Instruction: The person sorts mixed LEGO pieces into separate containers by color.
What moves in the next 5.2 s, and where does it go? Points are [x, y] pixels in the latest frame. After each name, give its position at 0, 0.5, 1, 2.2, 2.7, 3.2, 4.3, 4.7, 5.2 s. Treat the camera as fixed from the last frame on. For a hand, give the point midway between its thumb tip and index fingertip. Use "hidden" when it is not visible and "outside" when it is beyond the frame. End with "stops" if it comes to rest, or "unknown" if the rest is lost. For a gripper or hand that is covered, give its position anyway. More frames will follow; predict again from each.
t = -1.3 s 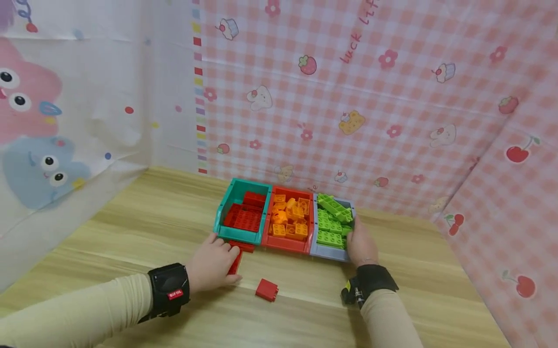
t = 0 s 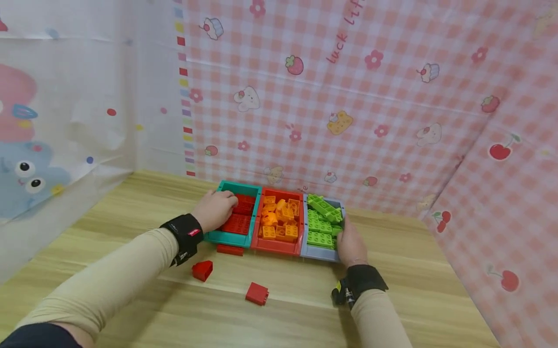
flat red brick: [230, 249] [234, 251] [235, 251] [239, 212] [244, 213] [239, 214] stops
left hand: [236, 208] [225, 248] [226, 250] [236, 213] [241, 212] [209, 266] [231, 193] [234, 194] [258, 243]

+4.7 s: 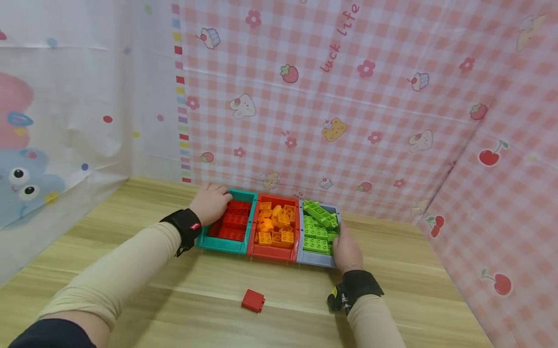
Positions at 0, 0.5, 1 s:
left hand: [230, 200] [254, 250] [260, 294]

